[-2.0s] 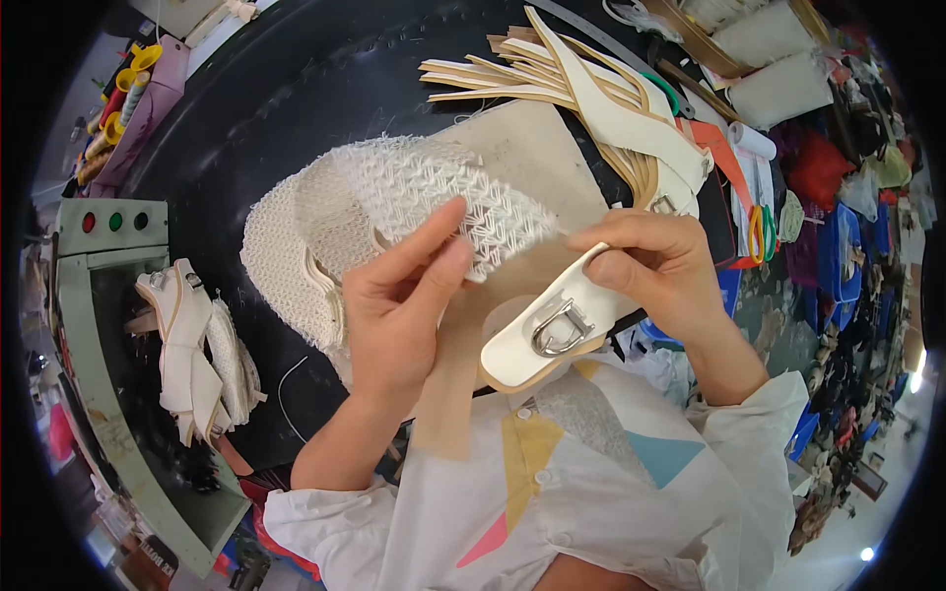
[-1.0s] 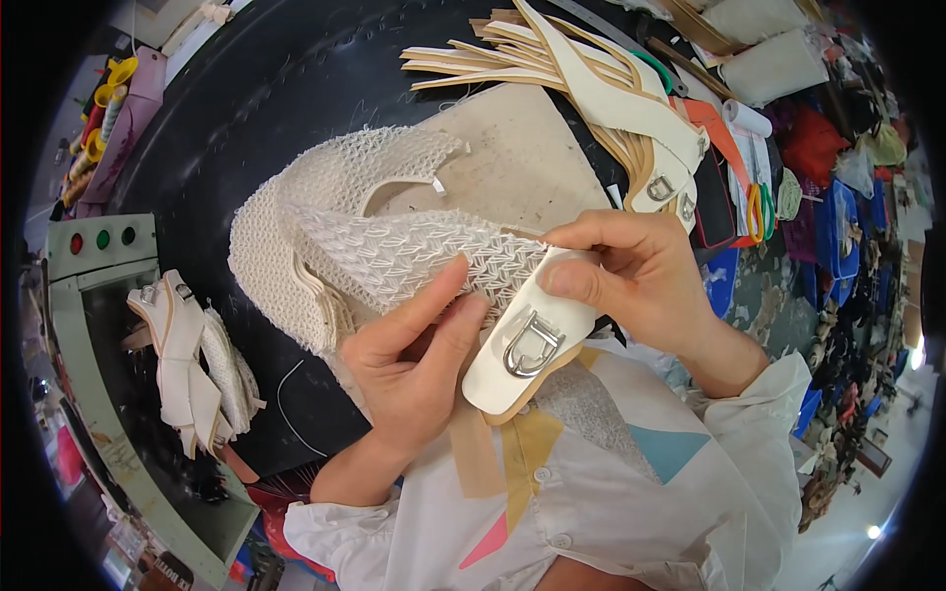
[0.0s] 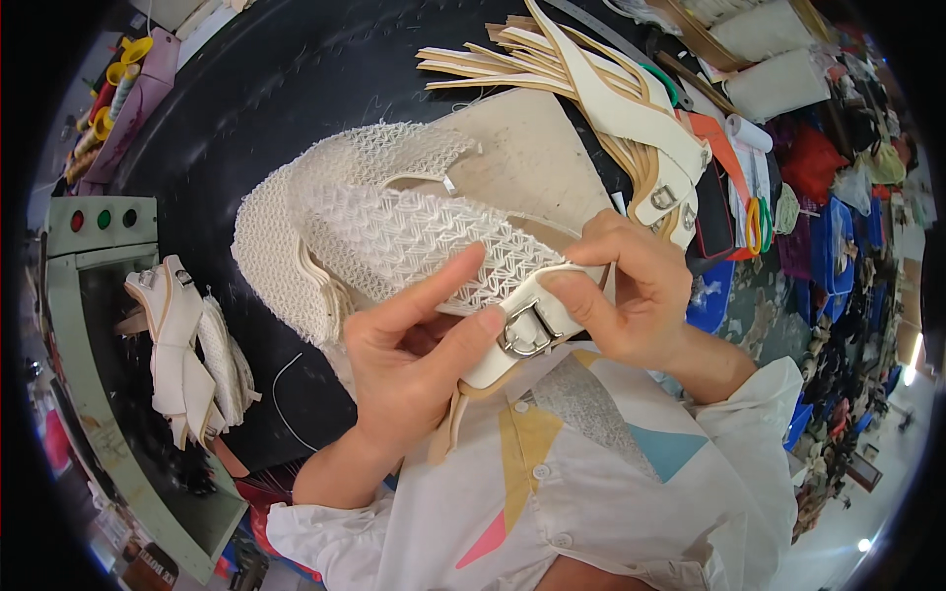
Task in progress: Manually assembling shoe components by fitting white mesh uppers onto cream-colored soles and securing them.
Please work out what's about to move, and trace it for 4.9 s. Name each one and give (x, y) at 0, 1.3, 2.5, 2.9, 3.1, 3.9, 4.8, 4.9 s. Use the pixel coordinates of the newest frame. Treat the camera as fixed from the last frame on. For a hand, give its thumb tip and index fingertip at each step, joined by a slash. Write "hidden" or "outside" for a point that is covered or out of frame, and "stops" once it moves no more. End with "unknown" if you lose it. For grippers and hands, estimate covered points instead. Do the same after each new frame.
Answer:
white woven mesh upper: (421, 244) (442, 209) outside stops
cream buckle strap: (532, 322) (492, 320) outside outside outside hidden hidden hidden
cream buckle strap: (621, 111) (621, 111) (621, 111) (649, 75) (594, 60) (519, 248) (566, 342) (581, 338)
cream buckle strap: hidden hidden hidden hidden (623, 59) (540, 171) stops
left hand: (494, 322)/(474, 247) (478, 310)/(474, 294) (433, 321)/(430, 300) (521, 268)/(516, 227) (619, 144)/(589, 88) (541, 314)/(554, 307) (540, 359)/(551, 359) (542, 348)/(561, 347)
right hand: (552, 280)/(566, 259) (519, 307)/(509, 287) (587, 24)/outside (660, 129)/(675, 73) (623, 146)/(666, 71) (563, 295)/(564, 298) (551, 318)/(550, 324) (557, 311)/(559, 324)

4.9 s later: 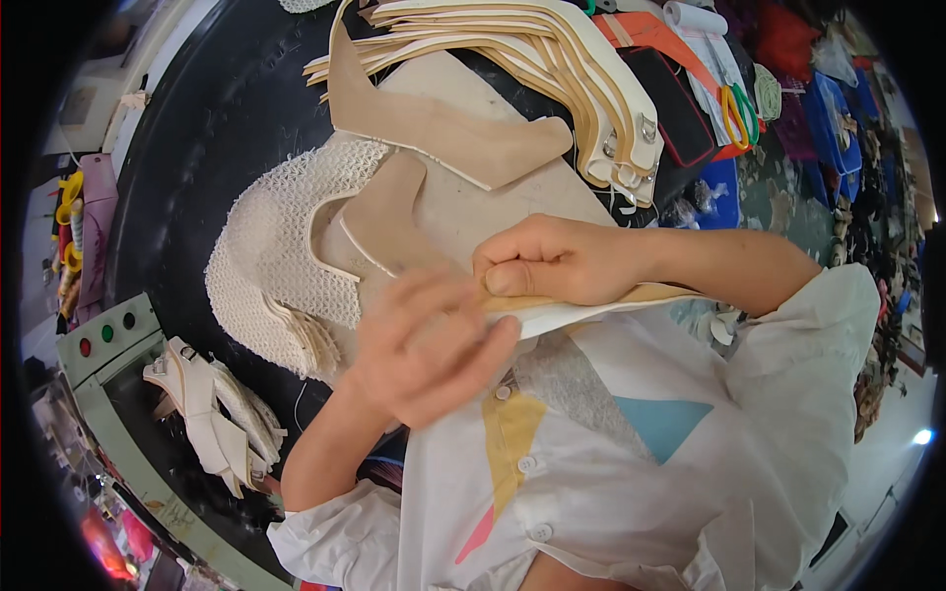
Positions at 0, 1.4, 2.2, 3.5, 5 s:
white woven mesh upper: (278, 222) (278, 222) (278, 222) (275, 250) (266, 280)
cream buckle strap: (525, 313) (557, 277) (562, 327) (411, 305) (421, 308)
left hand: (482, 337)/(498, 333) (533, 320)/(528, 339) (515, 349)/(495, 359) (377, 344)/(345, 307) (414, 385)/(345, 340)
right hand: (489, 292)/(503, 301) (613, 334)/(611, 317) (641, 376)/(574, 230) (413, 344)/(401, 309) (417, 330)/(409, 273)

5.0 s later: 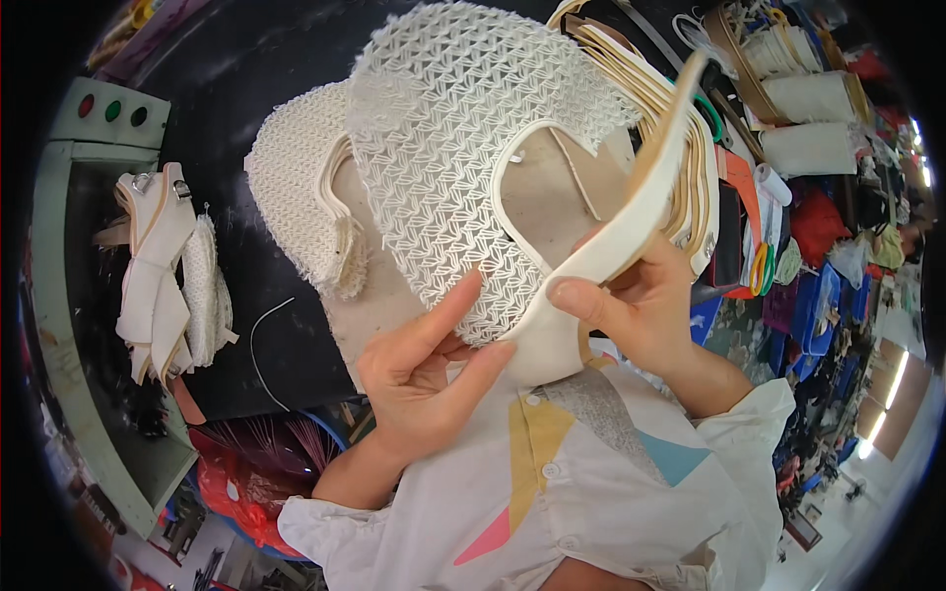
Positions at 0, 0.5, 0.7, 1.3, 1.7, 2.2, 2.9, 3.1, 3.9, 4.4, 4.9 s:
white woven mesh upper: (436, 155) (421, 189) (452, 185) (426, 158) (447, 152) (474, 138) (471, 170) (448, 234) (387, 183) (384, 201) (367, 209)
cream buckle strap: (584, 281) (547, 283) (583, 293) (556, 254) (577, 245) (581, 212) (622, 185) (576, 219) (534, 257) (541, 282) (517, 292)
left hand: (499, 351)/(470, 269) (493, 313)/(487, 268) (526, 314)/(511, 265) (501, 264)/(498, 213) (525, 280)/(521, 259) (512, 254)/(513, 231) (499, 292)/(510, 306) (433, 200)/(445, 201) (524, 255)/(529, 232) (532, 261)/(529, 227) (541, 246)/(534, 215)
right hand: (563, 298)/(569, 247) (557, 313)/(533, 273) (575, 313)/(559, 273) (577, 246)/(560, 225) (548, 255)/(531, 215) (570, 189)/(560, 176) (649, 192)/(617, 189) (590, 249)/(593, 183) (581, 305)/(585, 285) (578, 318)/(580, 302) (576, 322)/(561, 310)

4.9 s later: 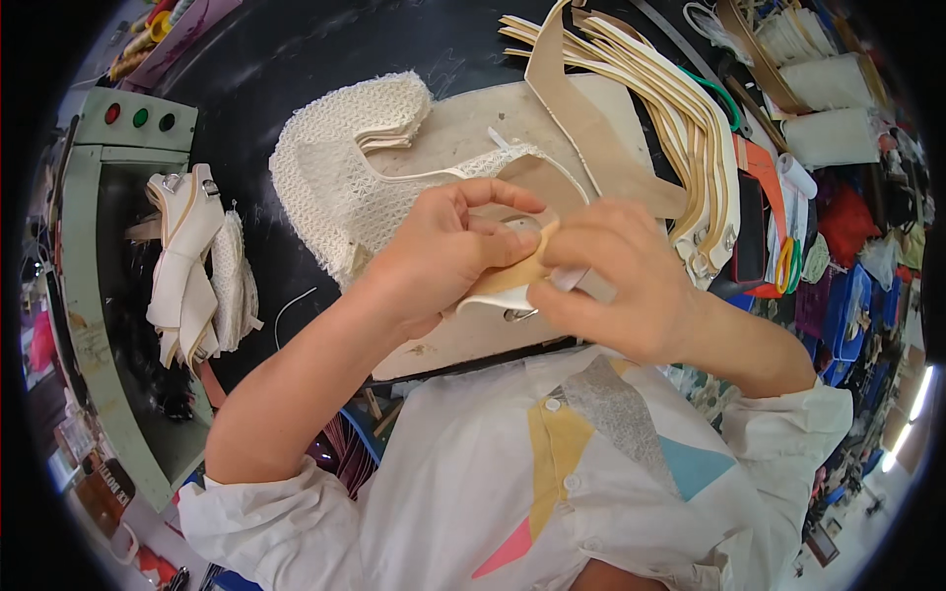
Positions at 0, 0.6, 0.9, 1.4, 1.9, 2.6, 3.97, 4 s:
white woven mesh upper: (370, 199) (399, 197) (420, 194) (399, 193) (371, 189) (412, 178) (474, 183) (477, 184)
cream buckle strap: (514, 278) (546, 264) (571, 247) (587, 261) (604, 265) (721, 263) (579, 315) (570, 310)
left hand: (537, 233)/(535, 204) (499, 278)/(519, 274) (516, 307)/(532, 303) (550, 326)/(552, 330) (502, 309)/(521, 322) (275, 180)/(295, 174) (495, 215)/(522, 217) (499, 217)/(524, 217)
right hand: (574, 310)/(555, 295) (580, 277)/(578, 258) (598, 311)/(590, 279) (617, 323)/(607, 301) (647, 295)/(643, 227) (763, 204)/(728, 182) (613, 270)/(599, 176) (604, 269)/(591, 175)

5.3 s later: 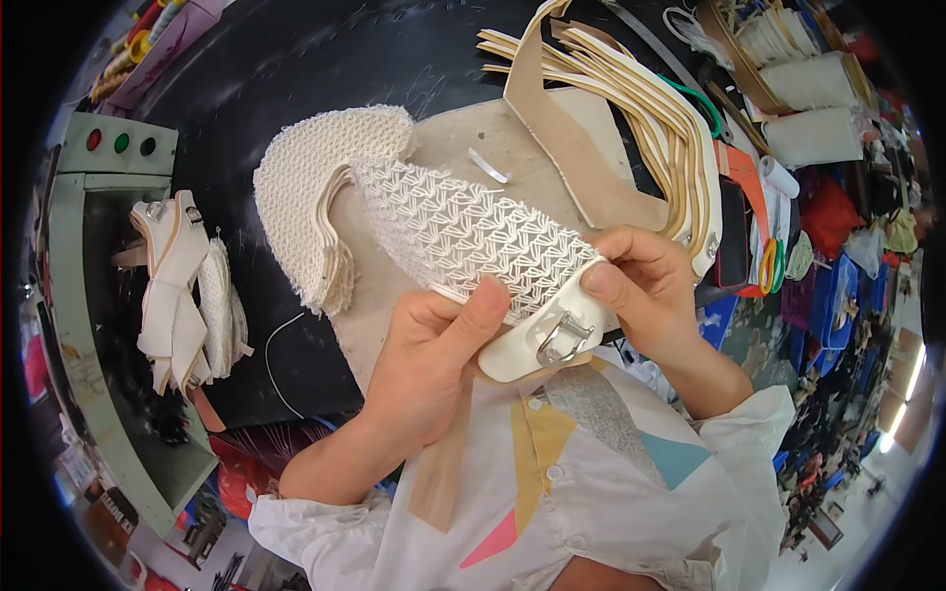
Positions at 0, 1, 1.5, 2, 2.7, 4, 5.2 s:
white woven mesh upper: (473, 236) (470, 210) (517, 154) outside outside stops
cream buckle strap: (554, 328) (524, 305) (517, 295) outside outside stops
cream buckle strap: (576, 163) (576, 163) (576, 163) (576, 163) (540, 105) hidden hidden
stack of cream straps: (668, 121) (668, 121) (668, 121) (668, 121) (668, 121) (686, 151) (724, 173)
left hand: (488, 287)/(532, 316) (512, 306)/(506, 252) (520, 286)/(516, 280) (455, 211)/(422, 153) (503, 237)/(509, 226) (683, 139)/(671, 152) (641, 347)/(654, 313)
right hand: (588, 278)/(577, 268) (553, 315)/(541, 288) (541, 293)/(530, 266) (595, 94)/(576, 59) (548, 128)/(561, 124) (704, 188)/(704, 175) (686, 209)/(706, 185)

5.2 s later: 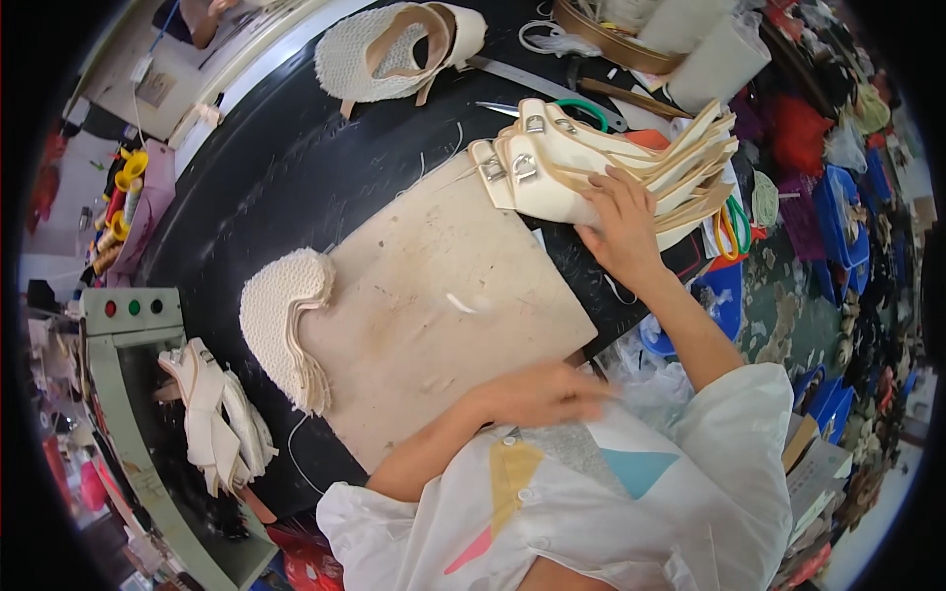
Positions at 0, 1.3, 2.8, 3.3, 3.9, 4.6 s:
cream buckle strap: hidden (459, 355) (499, 354) (459, 363) (700, 266) (458, 313)
left hand: (577, 376)/(585, 338) (444, 393)/(450, 396) (483, 400)/(470, 409) (433, 402)/(422, 405) (292, 368)/(264, 371) (272, 364)/(262, 374)
right hand: (586, 224)/(590, 193) (451, 344)/(470, 365) (543, 405)/(530, 388) (659, 288)/(655, 290) (749, 162)/(688, 103) (417, 312)/(407, 294)

